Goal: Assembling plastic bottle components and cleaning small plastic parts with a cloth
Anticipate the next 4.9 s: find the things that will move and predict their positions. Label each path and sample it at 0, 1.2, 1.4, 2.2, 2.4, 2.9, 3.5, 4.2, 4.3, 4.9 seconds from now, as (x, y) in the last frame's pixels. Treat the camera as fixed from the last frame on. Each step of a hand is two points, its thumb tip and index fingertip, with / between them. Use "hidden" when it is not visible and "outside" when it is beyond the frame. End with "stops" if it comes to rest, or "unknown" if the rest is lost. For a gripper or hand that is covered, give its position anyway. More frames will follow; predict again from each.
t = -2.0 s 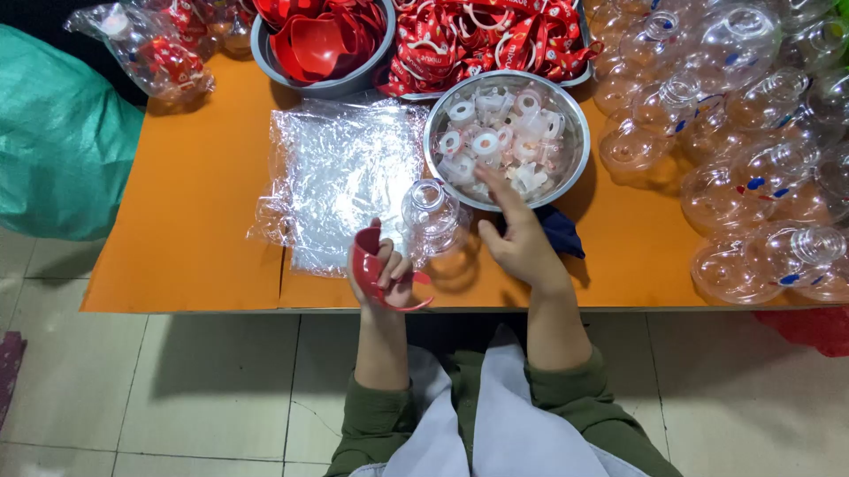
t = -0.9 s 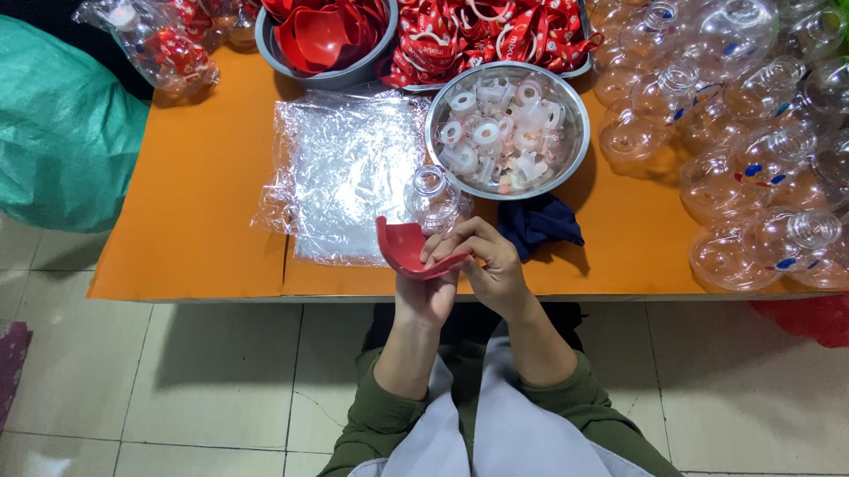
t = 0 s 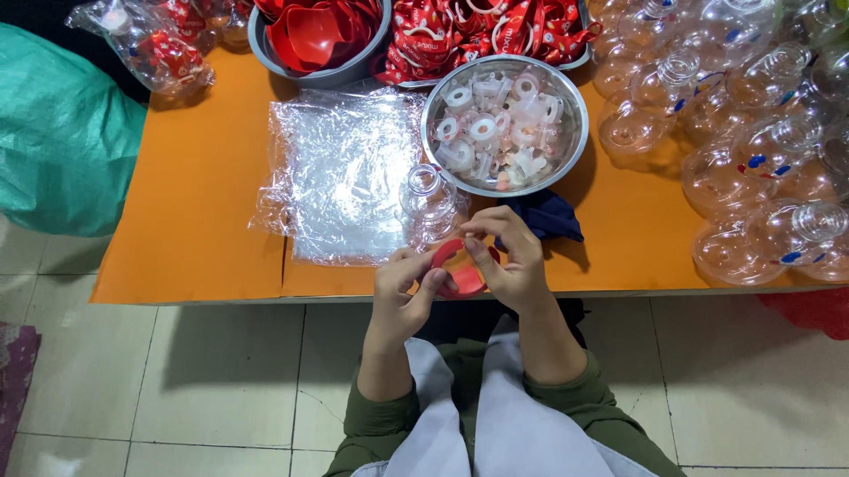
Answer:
red plastic bottle cape: (459, 270) (439, 267) (439, 265) (435, 257) (462, 262) (451, 280) (431, 245) (426, 241) (428, 243) (424, 265)
left hand: (445, 269)/(452, 251) (443, 276)/(441, 258) (448, 272)/(445, 252) (457, 266)/(456, 256) (464, 283)/(469, 261) (425, 246)/(450, 247) (397, 254)/(396, 227) (400, 268)/(387, 255) (407, 267)/(373, 230) (409, 299)/(390, 228)
right hand: (468, 233)/(463, 228) (450, 240)/(448, 242) (451, 234)/(452, 239) (464, 230)/(462, 237) (470, 233)/(467, 243) (484, 260)/(481, 266) (495, 224)/(493, 230) (483, 203)/(477, 209) (484, 203)/(476, 209) (464, 214)/(465, 220)

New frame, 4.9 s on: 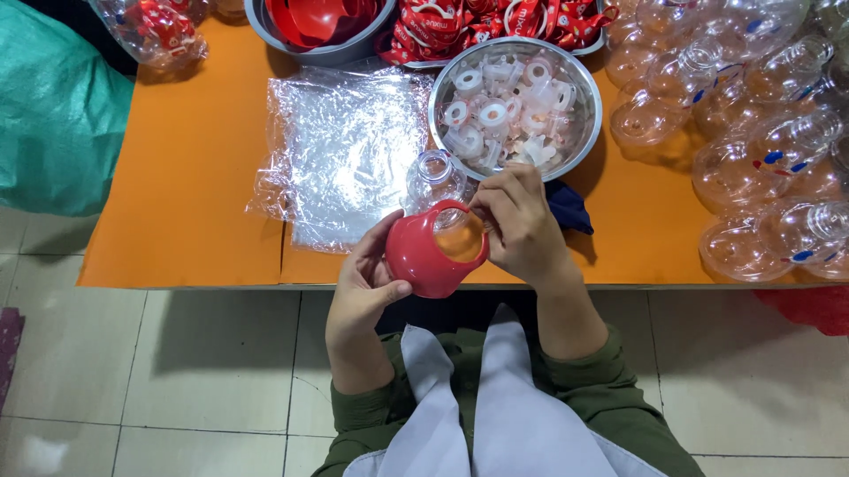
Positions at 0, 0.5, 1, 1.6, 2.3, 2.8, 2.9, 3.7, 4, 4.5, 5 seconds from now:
red plastic bottle cape: (430, 252) (445, 265) (440, 247) (437, 244) (416, 224) (436, 254) (442, 258) (468, 249) (452, 251) (439, 233) (435, 242)
left hand: (414, 287)/(394, 212) (446, 296)/(445, 257) (428, 255)/(446, 260) (380, 288)/(390, 222) (432, 280)/(384, 216) (444, 300)/(411, 212) (448, 308)/(407, 215) (484, 288)/(460, 258) (441, 242)/(432, 248) (424, 220)/(417, 231) (421, 213)/(420, 220)
right hand: (473, 199)/(474, 206) (477, 202)/(479, 209) (505, 221)/(498, 228) (502, 228)/(493, 233) (491, 203)/(484, 211) (476, 206)/(477, 214) (482, 204)/(477, 213) (489, 216)/(482, 232) (470, 226)/(468, 238) (458, 207)/(456, 218) (454, 203)/(455, 218)

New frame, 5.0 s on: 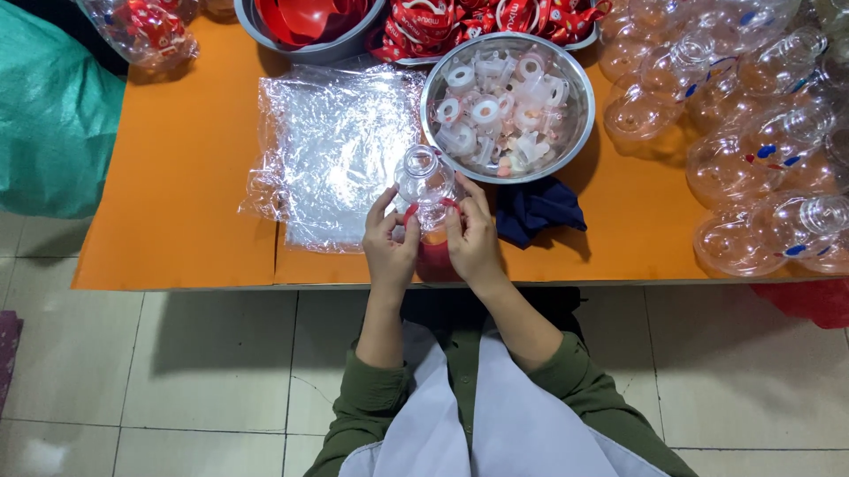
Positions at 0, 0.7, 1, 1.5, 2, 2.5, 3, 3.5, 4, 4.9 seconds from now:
red plastic bottle cape: (432, 246) (427, 235) (429, 234) (428, 234) (430, 229) (430, 227) (420, 223) (415, 219) (409, 212) (409, 212)
clear plastic bottle: (427, 189) (426, 198) (431, 206) (426, 208) (430, 207) (429, 205) (421, 205) (412, 201) (407, 195) (407, 195)
left hand: (418, 218)/(417, 225) (403, 205)/(405, 220) (406, 202)/(406, 217) (399, 205)/(404, 219) (398, 202)/(401, 218) (398, 203)/(398, 211) (396, 211)/(389, 204) (389, 208)/(382, 199) (376, 216)/(380, 208) (517, 144)/(496, 110)
right hand: (451, 208)/(453, 223) (451, 201)/(458, 217) (455, 196)/(459, 209) (456, 205)/(454, 212) (462, 203)/(455, 209) (444, 219)/(466, 185) (449, 219)/(449, 189) (444, 218)/(442, 186) (468, 218)/(465, 194) (529, 119)/(550, 85)

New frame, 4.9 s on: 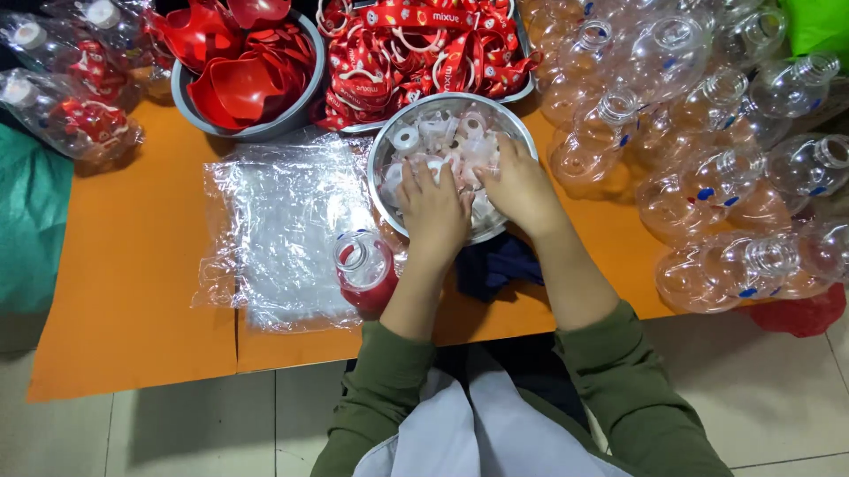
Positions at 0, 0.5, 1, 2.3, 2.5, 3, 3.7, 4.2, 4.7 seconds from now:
navy blue cloth: (495, 265) (495, 265) (495, 265) (495, 265) (495, 258) (458, 302) (476, 234) (480, 242) (484, 249)
translucent white bottle cap: hidden hidden (465, 161) (443, 170) (443, 166) (439, 169) (433, 167) (426, 180) (427, 182)
left hand: (471, 199)/(446, 168) (469, 198)/(465, 176) (453, 191)/(449, 147) (438, 171)/(426, 153) (440, 172)/(430, 155) (434, 171)/(423, 157) (428, 168)/(418, 156) (420, 174)/(419, 180) (419, 173)/(416, 180)
right hand: (479, 173)/(497, 138) (473, 176)/(485, 125) (470, 174)/(464, 139) (477, 272)/(478, 266) (461, 294)/(474, 275) (462, 260)/(464, 259) (453, 234)/(470, 190) (487, 204)/(465, 194) (468, 221)/(477, 191)

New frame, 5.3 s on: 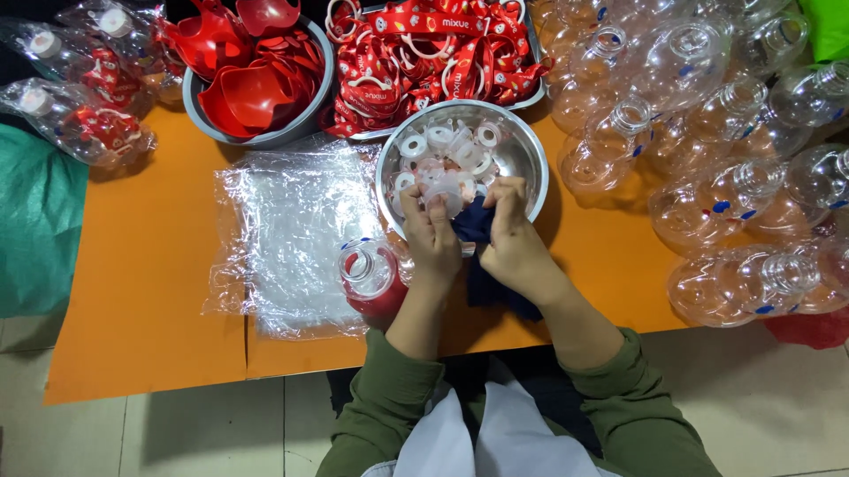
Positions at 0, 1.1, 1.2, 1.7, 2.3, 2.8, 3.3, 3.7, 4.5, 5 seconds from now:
navy blue cloth: (486, 258) (494, 286) (492, 285) (481, 259) (479, 214) (479, 243) (516, 295) (489, 279) (481, 259) (472, 255)
translucent white bottle cap: (442, 200) (454, 193) (437, 194) (425, 194) (450, 202) (452, 202) (457, 213) (461, 209) (473, 202) (446, 207)
left hand: (433, 198)/(431, 194) (446, 195)/(446, 190) (433, 191)/(433, 192) (421, 191)/(414, 190) (429, 201)/(441, 186) (435, 209)/(444, 193) (443, 224)/(451, 202) (442, 220)/(454, 202) (453, 227)/(469, 204) (423, 220)/(439, 179)
right hand: (489, 236)/(487, 211) (495, 233)/(514, 249) (490, 241)/(506, 235) (472, 228)/(468, 212) (457, 226)/(461, 207) (470, 230)/(453, 210) (470, 241)/(467, 242) (464, 241)/(466, 223) (464, 221)/(473, 216) (455, 237)/(448, 217)

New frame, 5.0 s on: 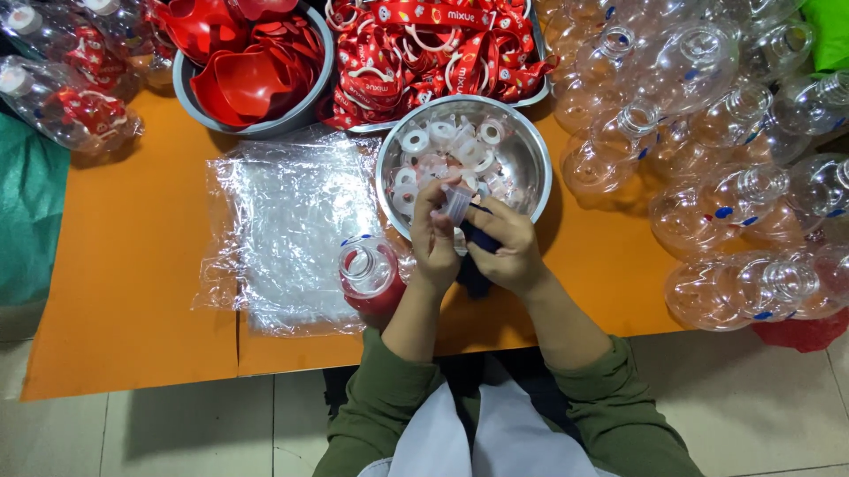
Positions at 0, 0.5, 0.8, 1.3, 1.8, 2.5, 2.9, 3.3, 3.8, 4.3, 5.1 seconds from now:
navy blue cloth: (478, 254) (517, 302) (562, 285) (490, 266) (543, 290) (493, 284) (494, 286) (518, 267) (530, 267) (493, 255) (525, 265)
translucent white bottle cap: (455, 204) (477, 213) (492, 217) (465, 205) (485, 210) (452, 205) (444, 204) (425, 200) (439, 209) (440, 207) (442, 198)
left hand: (431, 217)/(447, 175) (472, 232)/(479, 184) (501, 237)/(490, 196) (460, 221)/(460, 183) (487, 215)/(483, 196) (451, 226)/(444, 159) (408, 202)/(454, 181) (412, 200)/(433, 181) (426, 208)/(450, 186) (420, 199)/(452, 191) (432, 200)/(447, 175)
right hand: (461, 235)/(456, 214) (486, 243)/(477, 219) (515, 234)/(508, 214) (479, 237)/(471, 210) (504, 214)/(483, 208) (461, 224)/(462, 207) (450, 223)/(442, 205) (449, 214)/(429, 208) (473, 234)/(456, 228) (471, 232)/(442, 219) (477, 209)/(459, 196)

